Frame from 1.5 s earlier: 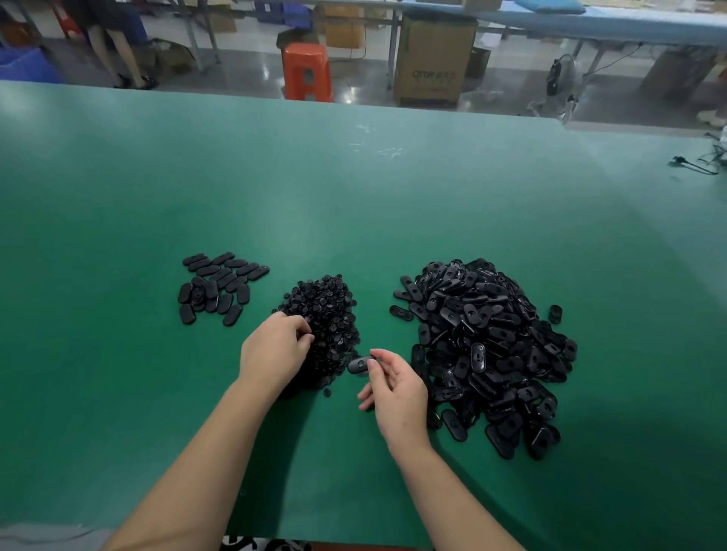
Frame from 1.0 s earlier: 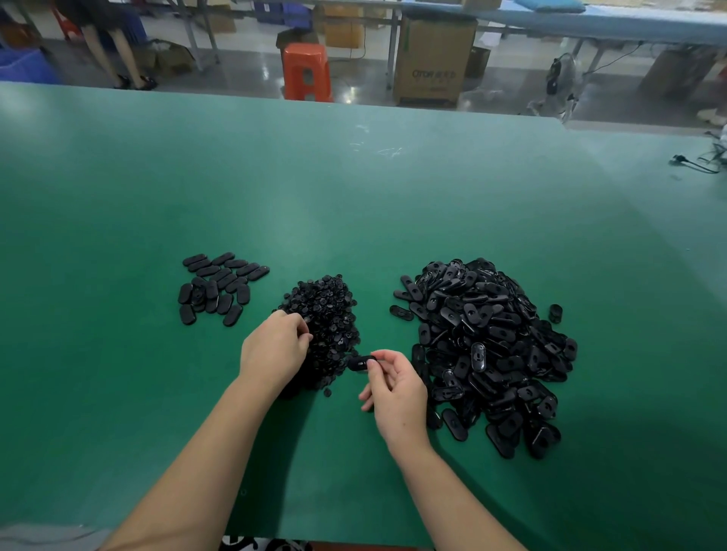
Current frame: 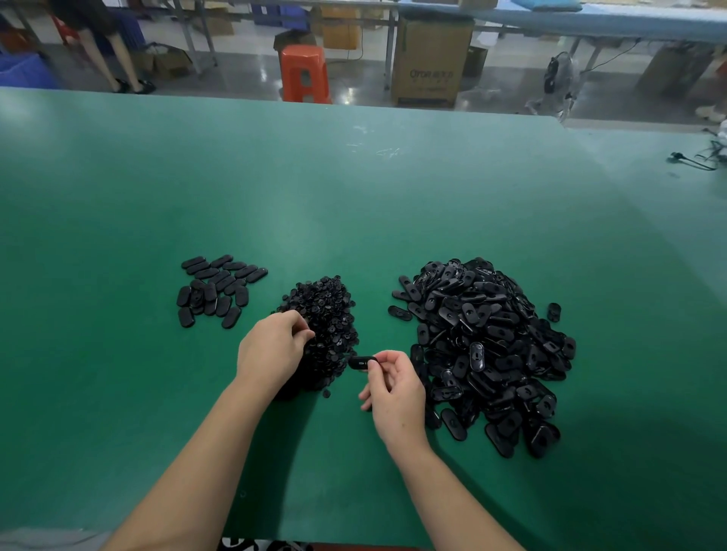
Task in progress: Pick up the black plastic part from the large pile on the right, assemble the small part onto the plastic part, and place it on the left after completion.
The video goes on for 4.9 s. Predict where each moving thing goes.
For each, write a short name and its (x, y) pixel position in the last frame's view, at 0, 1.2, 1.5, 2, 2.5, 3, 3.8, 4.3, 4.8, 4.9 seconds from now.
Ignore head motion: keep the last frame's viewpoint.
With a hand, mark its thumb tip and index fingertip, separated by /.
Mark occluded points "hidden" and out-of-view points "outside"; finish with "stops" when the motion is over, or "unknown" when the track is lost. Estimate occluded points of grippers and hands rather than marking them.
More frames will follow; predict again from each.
small black round insert: hidden hidden (332, 330) (356, 346) (358, 348) (364, 353) (366, 356) hidden hidden hidden
left hand: (307, 326)/(305, 332) (308, 325)/(308, 328) (325, 329)/(335, 329) (353, 349)/(360, 342) (352, 350)/(357, 346) (360, 353)/(363, 353) (359, 357)/(364, 359) (365, 364)/(364, 356) (362, 360)/(367, 360) (361, 361)/(367, 362)

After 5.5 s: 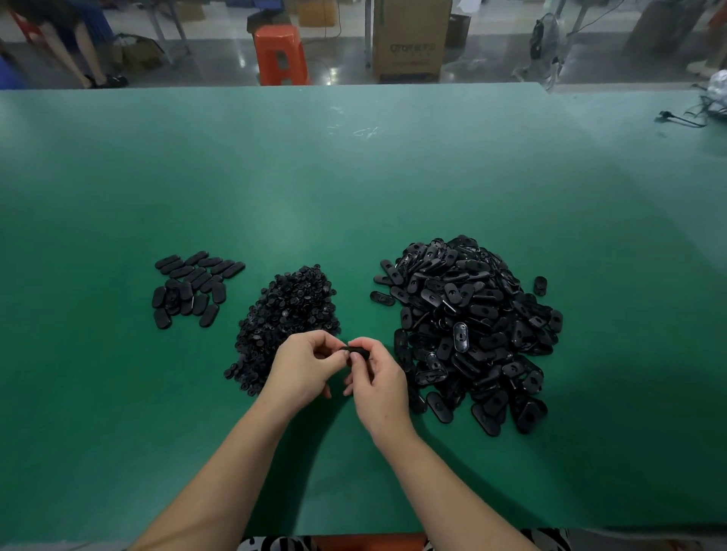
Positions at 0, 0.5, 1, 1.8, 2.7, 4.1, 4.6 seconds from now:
black oval plastic part: (356, 351) (356, 350) (353, 353) (245, 316) hidden (200, 299) (200, 299)
black oval plastic part: hidden hidden hidden hidden hidden (369, 315) (359, 347)
left hand: (344, 353)/(345, 358) (343, 351)/(348, 354) (338, 351)/(347, 356) (255, 311)/(257, 314) (264, 286)/(269, 280) (356, 318)/(354, 324) (349, 354)/(346, 347)
right hand: (356, 356)/(348, 348) (354, 353)/(347, 346) (349, 355)/(345, 349) (338, 365)/(329, 362) (336, 365)/(329, 367) (365, 348)/(348, 348) (365, 347)/(355, 337)

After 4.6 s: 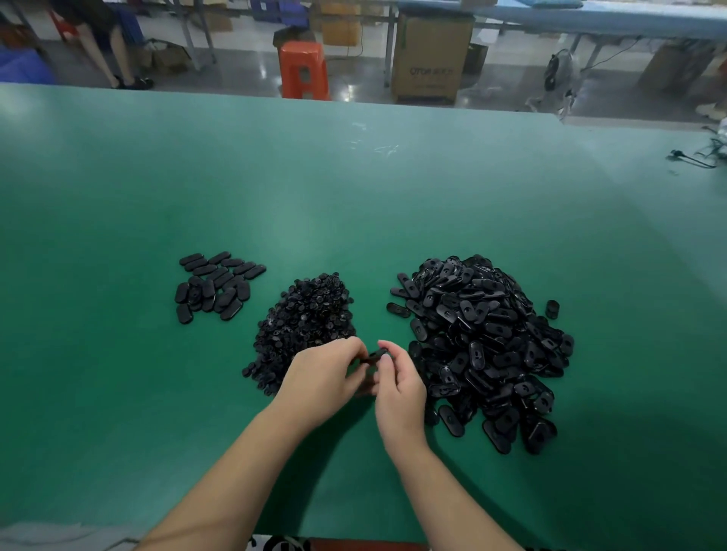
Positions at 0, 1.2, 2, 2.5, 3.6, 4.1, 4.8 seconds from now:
small black round insert: hidden hidden hidden (353, 328) (371, 349) (374, 350) hidden
left hand: (366, 361)/(363, 354) (320, 330)/(315, 334) (319, 328)/(312, 335) (343, 326)/(351, 325) (367, 349)/(369, 353) (370, 350)/(371, 355) (371, 359)/(372, 355)

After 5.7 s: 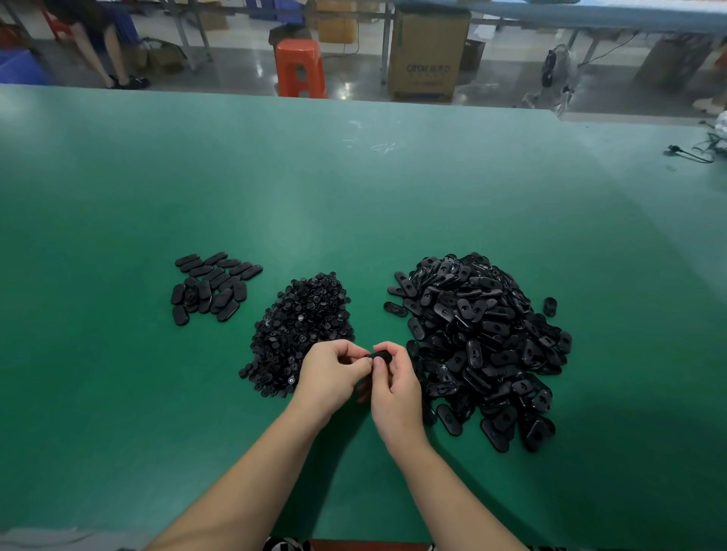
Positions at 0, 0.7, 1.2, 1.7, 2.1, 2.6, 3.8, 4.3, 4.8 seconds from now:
black oval plastic part: (379, 358) (382, 359) (380, 360) (355, 332) (216, 289) hidden hidden hidden hidden
black oval plastic part: (395, 308) (395, 308) (395, 308) (395, 308) (395, 308) (395, 308) (366, 360) stops
left hand: (369, 363)/(370, 362) (372, 362)/(375, 364) (363, 361)/(374, 363) (344, 334)/(348, 333) (215, 298)/(210, 293) (359, 299)/(366, 290) (349, 351)/(374, 351) (366, 337)/(377, 329) (345, 329)/(345, 319)

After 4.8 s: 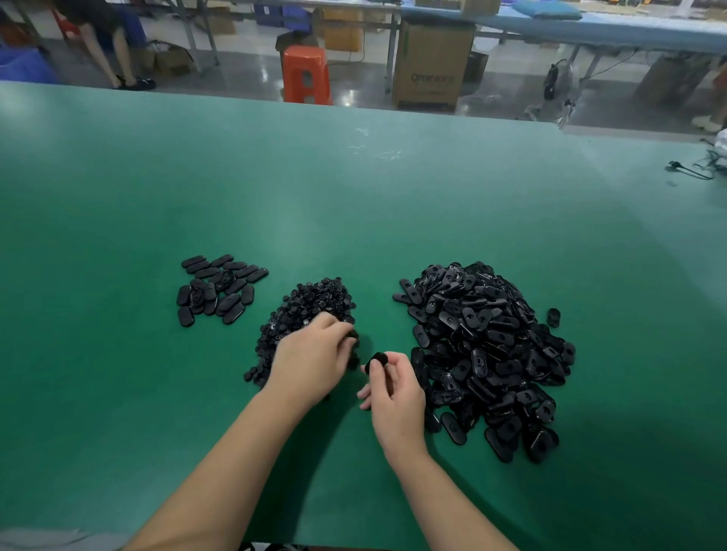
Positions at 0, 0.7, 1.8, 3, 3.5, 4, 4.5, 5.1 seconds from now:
small black round insert: hidden hidden (344, 339) (369, 359) hidden hidden hidden hidden
left hand: (351, 335)/(351, 325) (292, 329)/(294, 333) (340, 343)/(344, 338) (364, 359)/(368, 362) (369, 363)/(368, 351) (367, 364)/(374, 359) (367, 367)/(368, 372) (369, 367)/(366, 374)

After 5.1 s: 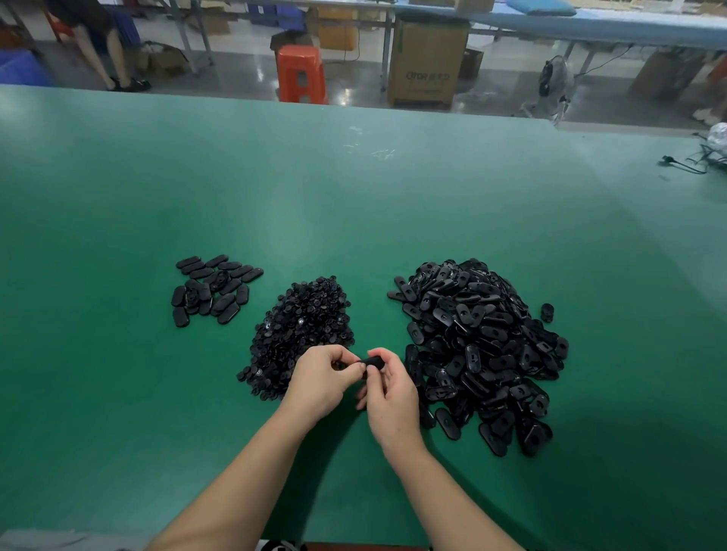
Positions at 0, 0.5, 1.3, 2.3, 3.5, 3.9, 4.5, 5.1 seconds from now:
black oval plastic part: (371, 362) (371, 362) (372, 363) (213, 289) hidden hidden hidden hidden
black oval plastic part: (415, 333) (415, 333) (415, 333) (415, 333) hidden (414, 329) (386, 316) (375, 357)
left hand: (363, 364)/(360, 372) (361, 364)/(361, 370) (361, 363)/(365, 367) (218, 305)/(214, 288) (414, 335)/(401, 326) (426, 339)/(407, 322) (373, 312)/(381, 314) (359, 353)/(363, 361)
right hand: (371, 370)/(363, 359) (369, 368)/(363, 357) (370, 368)/(365, 363) (366, 364)/(358, 352) (365, 374)/(371, 378) (367, 375)/(367, 381) (373, 372)/(356, 373) (384, 358)/(371, 360)

